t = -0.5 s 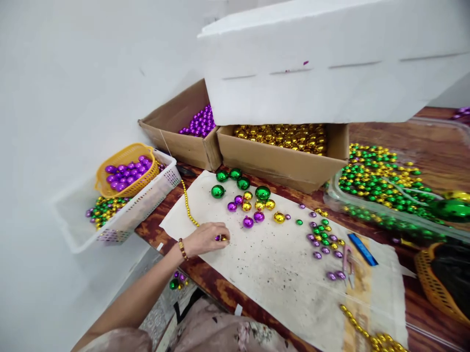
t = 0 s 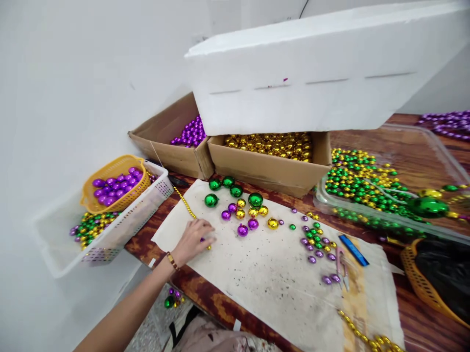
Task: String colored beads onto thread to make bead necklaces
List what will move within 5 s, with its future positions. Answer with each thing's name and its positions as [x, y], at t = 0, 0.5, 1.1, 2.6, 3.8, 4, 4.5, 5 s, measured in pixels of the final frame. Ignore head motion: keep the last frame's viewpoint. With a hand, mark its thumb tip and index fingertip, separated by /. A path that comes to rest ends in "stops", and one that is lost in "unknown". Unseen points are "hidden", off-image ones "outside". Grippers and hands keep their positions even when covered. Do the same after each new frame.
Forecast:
long beading needle: hidden [341, 281] [292, 248] [260, 255] [260, 254] [260, 255] [262, 249] [268, 238]
large green bead: [211, 200] [216, 206] [277, 249] [262, 218] [265, 223] [263, 220] [271, 226] [266, 231]
left hand: [214, 236]/[215, 231] [221, 212]/[221, 198] [277, 263]/[282, 241] [260, 222]/[261, 202] [261, 232]/[261, 207] [259, 228]/[259, 201] [267, 238]/[269, 208] [270, 243]/[272, 215]

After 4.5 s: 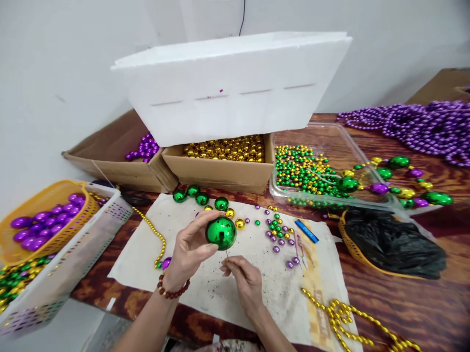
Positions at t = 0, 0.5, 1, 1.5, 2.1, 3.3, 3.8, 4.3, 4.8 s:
long beading needle: [227, 254] [232, 242] [236, 231] [267, 259] [264, 255] [244, 252] [245, 251] [265, 262] [270, 271]
large green bead: [221, 233] [224, 237] [239, 246] [268, 279] [267, 272] [251, 270] [252, 269] [250, 275] [249, 292]
small lilac bead: [248, 221] [248, 221] [248, 221] [251, 224] [257, 229] [236, 226] [239, 226] hidden hidden
left hand: [218, 246]/[218, 215] [223, 250]/[223, 221] [238, 256]/[237, 229] [262, 237]/[267, 235] [258, 228]/[260, 225] [238, 227]/[234, 222] [242, 229]/[237, 219] [265, 254]/[265, 260] [266, 277]/[270, 286]
right hand: [229, 263]/[223, 265] [230, 259]/[224, 262] [239, 260]/[236, 264] [272, 291]/[267, 301] [274, 292]/[268, 300] [260, 290]/[256, 301] [260, 289]/[256, 299] [265, 270]/[264, 261] [279, 265]/[278, 266]

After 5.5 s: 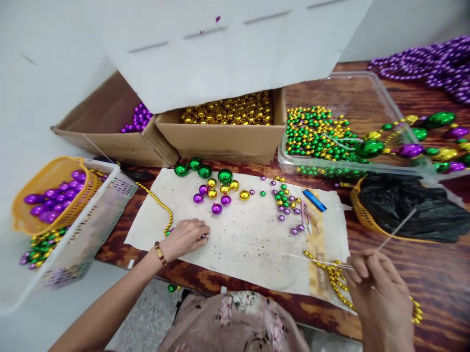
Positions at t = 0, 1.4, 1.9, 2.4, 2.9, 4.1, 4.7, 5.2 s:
long beading needle: [388, 240] [245, 229] [237, 227] [239, 228] [238, 224] [261, 222] [244, 219] [247, 222]
medium gold bead: [245, 195] [233, 202] [224, 197] [230, 201] [238, 209] [263, 235] [249, 232] [250, 234]
small green bead: [263, 194] [263, 194] [263, 194] [263, 194] [263, 194] hidden [238, 192] [243, 206]
left hand: [206, 237]/[206, 240] [233, 206]/[234, 194] [223, 200]/[224, 188] [228, 206]/[229, 191] [237, 215]/[240, 200] [264, 194]/[268, 196] [237, 191]/[241, 187] [247, 210]/[247, 192]
right hand: [366, 255]/[366, 255] [251, 246]/[245, 244] [244, 243]/[240, 246] [243, 240]/[239, 242] [241, 231]/[236, 234] [263, 244]/[258, 250] [255, 247]/[250, 249] [254, 246]/[249, 248]

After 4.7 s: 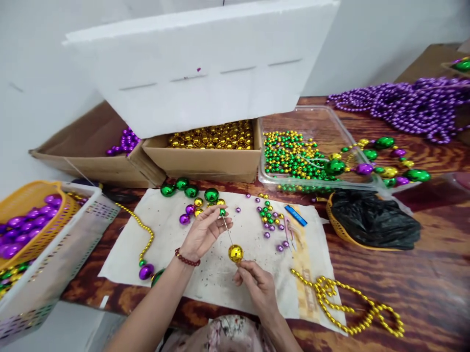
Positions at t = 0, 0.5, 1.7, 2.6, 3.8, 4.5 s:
long beading needle: [231, 239] [233, 242] [221, 236] [217, 235] [217, 229] [215, 231]
medium gold bead: [236, 253] [237, 254] [228, 253] [224, 250] [223, 243] [219, 245]
small green bead: [222, 212] [226, 227] [225, 246] [220, 243] [219, 235] [217, 237]
left hand: [222, 211]/[225, 208] [231, 231]/[231, 212] [207, 218]/[206, 203] [205, 213]/[204, 200] [209, 223]/[205, 207] [207, 219]/[203, 203]
right hand: [242, 269]/[237, 272] [241, 267]/[237, 271] [233, 262]/[227, 268] [229, 258]/[224, 265] [226, 250]/[221, 255] [222, 251]/[217, 253]

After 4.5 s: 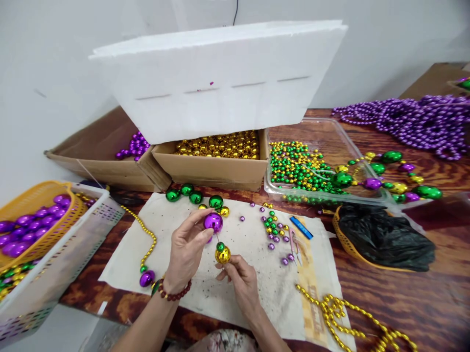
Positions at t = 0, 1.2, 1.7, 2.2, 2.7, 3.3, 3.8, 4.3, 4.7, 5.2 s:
long beading needle: [218, 240] [216, 241] hidden hidden hidden [229, 233] [233, 246] [252, 239] [269, 243] [271, 249]
medium gold bead: [222, 254] [223, 256] [225, 251] [252, 275] [258, 271] [245, 268] [240, 262] [228, 271] [225, 274] [213, 276]
small green bead: [220, 246] [219, 248] [223, 242] [238, 253] [253, 263] [240, 256] [235, 250] [233, 261] [231, 266] hidden
medium purple bead: [214, 223] [207, 220] [219, 230] [245, 261] [250, 251] [235, 243] [231, 237] [241, 251] [241, 259] [238, 264]
small gold bead: hidden hidden hidden hidden hidden [229, 221] [229, 225] [249, 242] [251, 254] hidden
left hand: [214, 228]/[210, 212] [207, 223]/[204, 209] [217, 236]/[215, 220] [262, 229]/[269, 232] [269, 229]/[271, 229] [228, 219]/[230, 218] [228, 223]/[230, 219] [250, 237]/[253, 234] [254, 250]/[257, 255] [254, 254]/[260, 259]
right hand: [226, 261]/[220, 263] [226, 265]/[222, 273] [227, 259]/[222, 266] [254, 280]/[247, 285] [258, 279]/[253, 286] [250, 279]/[247, 288] [244, 274]/[242, 280] [257, 244]/[253, 242] [280, 233]/[277, 237] [281, 235]/[281, 239]

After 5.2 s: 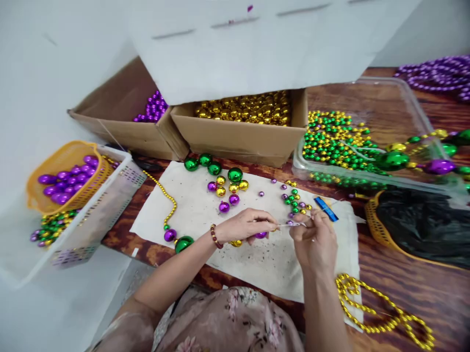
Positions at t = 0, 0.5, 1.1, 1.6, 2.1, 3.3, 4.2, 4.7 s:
long beading needle: [294, 224] [315, 224] outside [432, 306] [392, 290] hidden [268, 278] [242, 268]
gold bead strand on thread: [168, 196] [168, 196] [168, 196] [158, 192] [144, 187] stops
medium gold bead: [236, 242] [205, 249] hidden hidden [181, 250] stops
medium purple bead: [261, 234] [232, 240] hidden hidden [203, 250] [203, 250] [203, 250] hidden
large green bead: [214, 168] [214, 168] [214, 168] [214, 168] [214, 168] [264, 276] [251, 271] [238, 249]
left hand: [277, 227]/[281, 232] [252, 233]/[258, 237] [229, 256]/[230, 257] [208, 246]/[212, 245] [209, 190]/[209, 185] [265, 289]/[266, 262] [251, 285]/[255, 265] [236, 264]/[236, 231]
right hand: [309, 212]/[307, 215] [305, 233]/[307, 232] [431, 315]/[443, 327] unknown

